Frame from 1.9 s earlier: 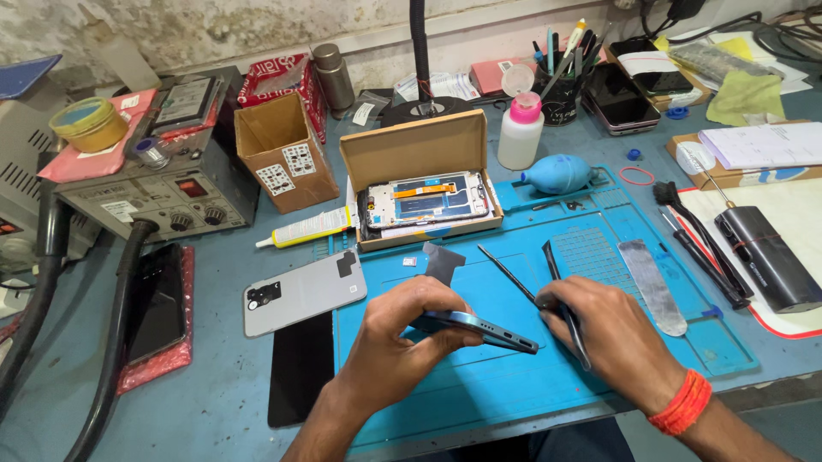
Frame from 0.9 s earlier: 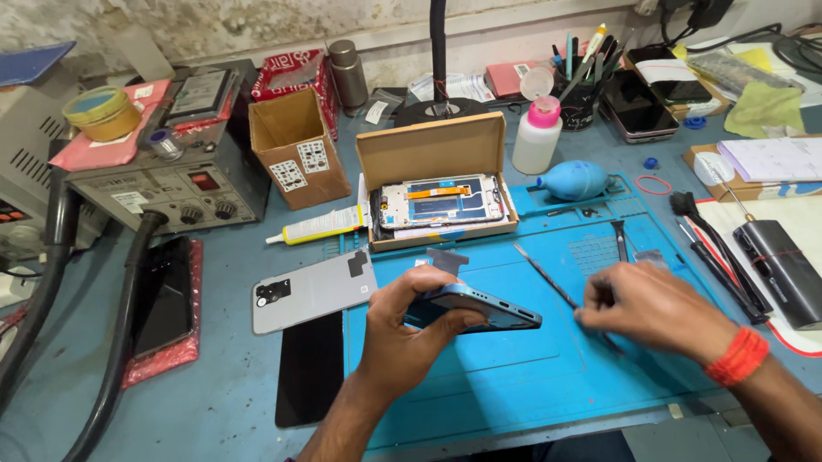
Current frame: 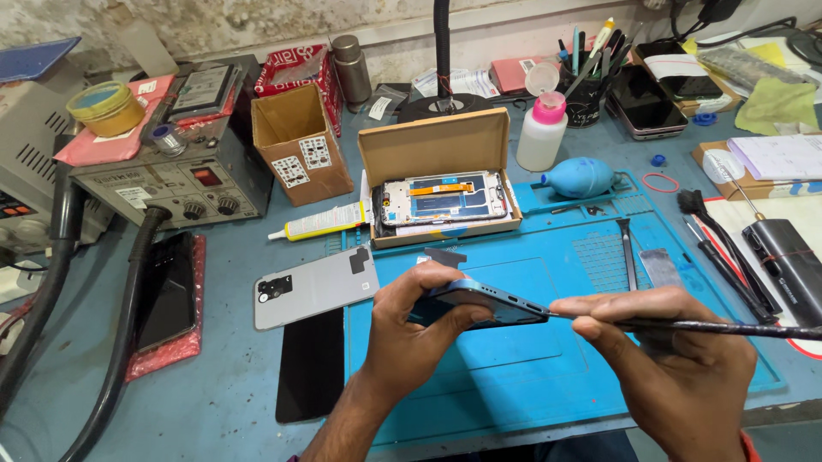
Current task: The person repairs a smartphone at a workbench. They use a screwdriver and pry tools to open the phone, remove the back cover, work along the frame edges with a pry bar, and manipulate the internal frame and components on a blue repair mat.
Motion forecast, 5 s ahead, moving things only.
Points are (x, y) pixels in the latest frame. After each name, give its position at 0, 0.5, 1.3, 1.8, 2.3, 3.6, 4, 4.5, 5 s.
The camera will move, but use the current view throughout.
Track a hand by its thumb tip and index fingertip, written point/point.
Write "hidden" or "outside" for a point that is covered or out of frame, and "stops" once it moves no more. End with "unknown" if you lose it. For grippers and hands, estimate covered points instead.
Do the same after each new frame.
blue smartphone frame: (475, 302) (474, 296) (481, 285) (481, 281) (481, 277) (485, 272) (478, 268) (481, 271) (487, 267)
thin black blade tool with metal tips: (694, 326) (670, 290) (593, 252) (541, 209) (522, 229) (521, 305) (501, 269) (549, 270) (553, 246)
left hand: (487, 314)/(463, 285) (485, 310)/(464, 277) (508, 304)/(502, 281) (510, 297)/(500, 276) (508, 293)/(496, 273) (513, 288)/(500, 270) (506, 286)/(500, 263) stops
right hand: (585, 323)/(603, 313) (580, 304)/(596, 298) (572, 300)/(584, 287) (566, 292)/(581, 278) (561, 285)/(571, 274) (536, 286)/(553, 289) (520, 280)/(543, 274) (528, 282)/(553, 276) (553, 274)/(575, 270)

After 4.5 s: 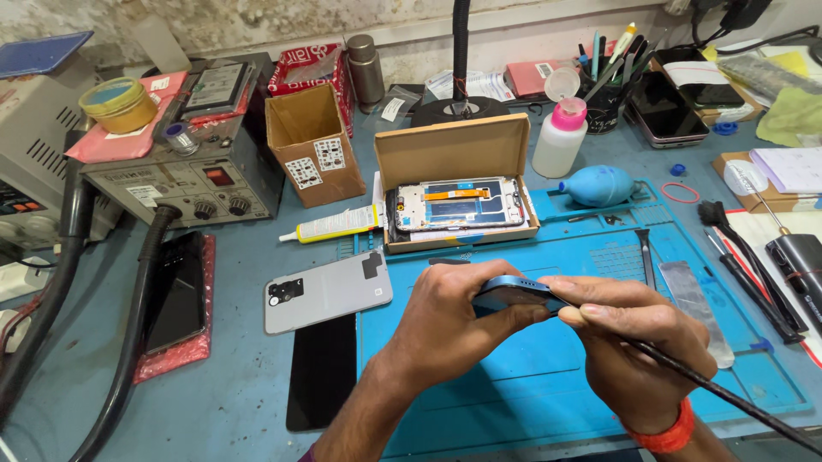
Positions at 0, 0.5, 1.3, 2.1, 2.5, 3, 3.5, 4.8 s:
blue smartphone frame: (511, 295) (517, 291) (517, 298) (518, 295) (508, 287) (501, 283) (512, 286) (522, 324)
thin black blade tool with metal tips: (687, 372) (691, 341) (701, 300) (682, 379) (628, 383) (665, 345) (642, 395) (755, 317)
left hand: (541, 317)/(530, 291) (539, 312)/(528, 288) (545, 320)/(534, 293) (547, 316)/(535, 294) (534, 311)/(521, 282) (535, 305)/(518, 271) (533, 302)/(524, 276) (591, 345)/(560, 320)
right hand: (563, 310)/(591, 306) (590, 303)/(616, 301) (585, 304)/(603, 293) (558, 310)/(590, 308) (540, 287)/(558, 297) (533, 279)/(553, 278) (546, 297)/(563, 302) (624, 319)/(650, 318)

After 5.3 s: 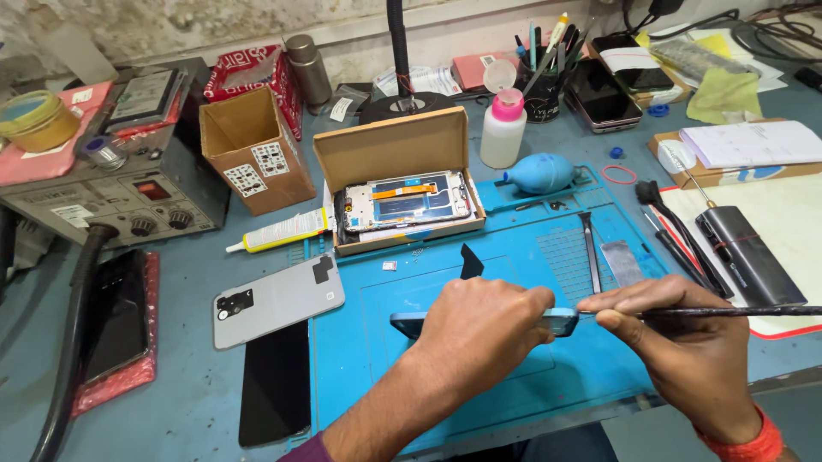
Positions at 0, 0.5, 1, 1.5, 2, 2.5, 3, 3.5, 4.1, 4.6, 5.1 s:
blue smartphone frame: (485, 323) (497, 323) (493, 323) (493, 323) (491, 319) (491, 319) (491, 321) (488, 316) (484, 323) (529, 318) (515, 319)
thin black blade tool with metal tips: (713, 312) (714, 313) (712, 310) (709, 311) (692, 303) (686, 335) (684, 349) (691, 319) (699, 291) (573, 293) (663, 301)
left hand: (549, 344)/(528, 325) (560, 342)/(533, 324) (551, 335)/(536, 315) (551, 337)/(540, 316) (551, 327)/(534, 316) (547, 327)/(528, 317) (546, 329)/(529, 319) (544, 329)/(514, 318) (546, 340)/(535, 322) (519, 324)/(517, 296) (507, 330)/(503, 298)
right hand: (607, 319)/(620, 313) (610, 315)/(619, 312) (607, 316)/(621, 314) (607, 320)/(622, 316) (605, 314)/(620, 311) (598, 315)/(607, 316) (590, 315)/(603, 322) (667, 270)/(660, 279) (640, 323)/(636, 294) (586, 370)/(609, 369) (633, 315)/(641, 311)

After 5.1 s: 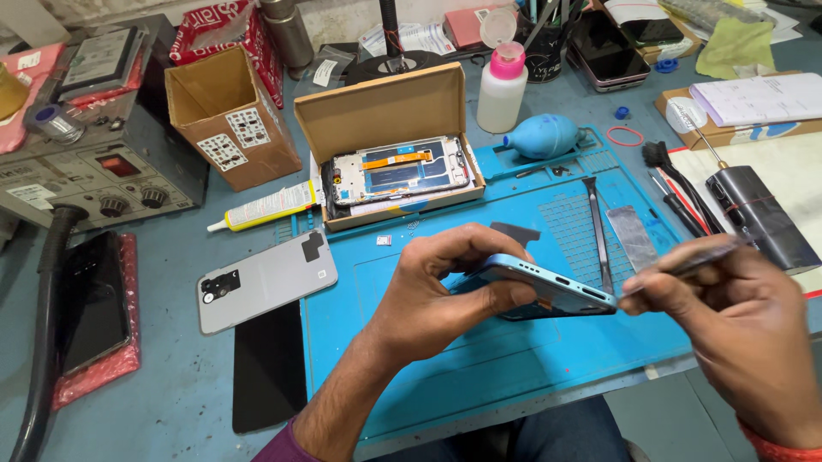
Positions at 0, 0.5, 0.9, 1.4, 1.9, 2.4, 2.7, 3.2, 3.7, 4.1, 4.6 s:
blue smartphone frame: (533, 287) (513, 283) (510, 283) (513, 283) (513, 283) (514, 285) (523, 287) (529, 292) (522, 296) (534, 304) (533, 287)
thin black blade tool with metal tips: (687, 263) (732, 321) (693, 318) (714, 309) (720, 310) (710, 297) (731, 274) (767, 418) (746, 390) (763, 387) (769, 240)
left hand: (524, 300)/(518, 265) (534, 304)/(534, 270) (535, 303)/(536, 270) (535, 301)/(537, 271) (533, 298)/(535, 265) (535, 297)/(537, 264) (539, 283)/(536, 250) (548, 279)/(544, 244) (539, 282)/(536, 239) (559, 287)/(555, 241) (553, 247)/(562, 195)
right hand: (654, 279)/(663, 274) (660, 303)/(688, 285) (615, 303)/(643, 286) (638, 295)/(664, 280) (644, 293)/(670, 280) (623, 292)/(652, 263) (617, 274)/(627, 255) (587, 287)/(625, 286) (583, 278)/(624, 279) (603, 285)/(651, 285) (617, 232)/(631, 217)

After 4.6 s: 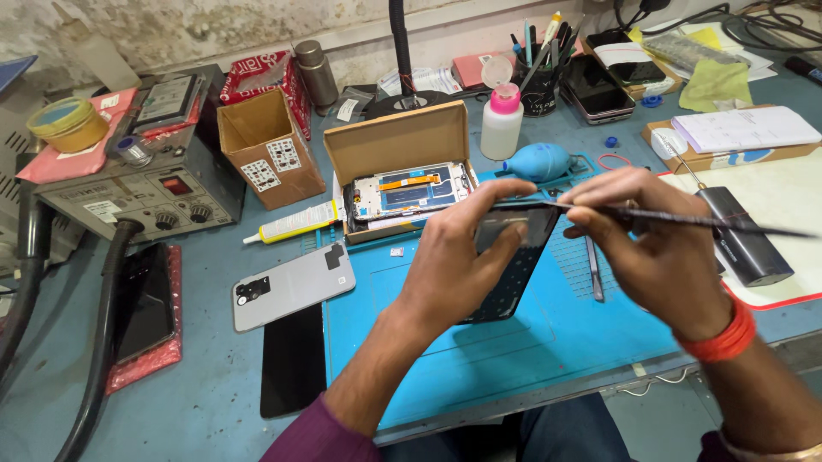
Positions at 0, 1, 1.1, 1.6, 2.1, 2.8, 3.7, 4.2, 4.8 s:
blue smartphone frame: (509, 262) (469, 271) (468, 271) (463, 279) (451, 285) (453, 286) (446, 326) (466, 351) (521, 317)
thin black blade tool with metal tips: (681, 218) (650, 212) (649, 206) (646, 192) (632, 193) (650, 194) (578, 281) (547, 297) (531, 334)
left hand: (523, 230)/(528, 189) (494, 199)/(503, 192) (488, 198)/(494, 193) (474, 212)/(478, 211) (447, 221)/(451, 214) (464, 237)/(460, 223) (420, 242)/(437, 246) (475, 260)/(485, 274) (480, 249)/(498, 258)
right hand: (573, 218)/(583, 206) (529, 220)/(528, 204) (528, 219)/(528, 205) (521, 223)/(523, 214) (502, 230)/(497, 220) (536, 225)/(531, 214) (571, 296)/(593, 330) (532, 314)/(525, 290) (578, 331)/(585, 276)

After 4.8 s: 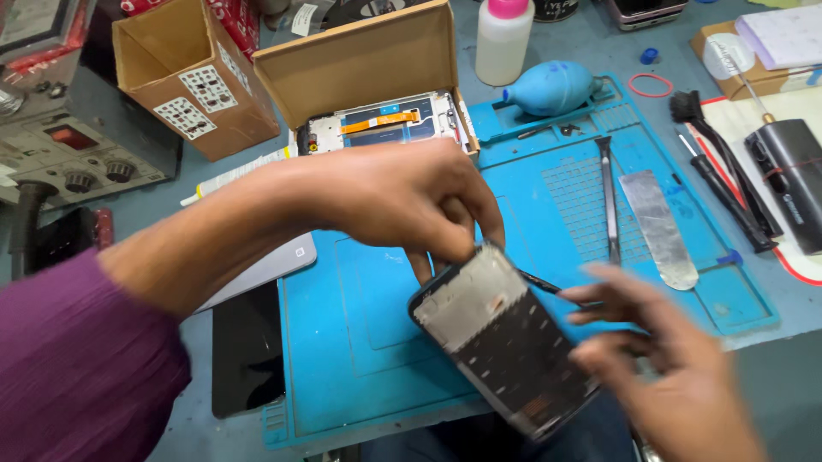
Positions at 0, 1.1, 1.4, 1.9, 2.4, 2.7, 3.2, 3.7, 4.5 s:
blue smartphone frame: (506, 340) (533, 264) (507, 276) (464, 306) (463, 313) (470, 324) (498, 286) (482, 284) (476, 314)
left hand: (453, 248)/(481, 252) (447, 303)/(458, 245) (424, 297)/(444, 261) (523, 277)/(563, 182) (537, 279)/(564, 179) (510, 240)/(510, 192) (533, 328)/(474, 190) (496, 332)/(496, 217) (496, 359)/(475, 238)
right hand: (581, 349)/(595, 270) (574, 270)/(593, 201) (555, 296)/(555, 265) (577, 248)/(562, 225) (535, 259)/(539, 240) (530, 252)/(558, 239) (562, 255)/(558, 254) (549, 282)/(563, 277) (527, 343)/(517, 311)

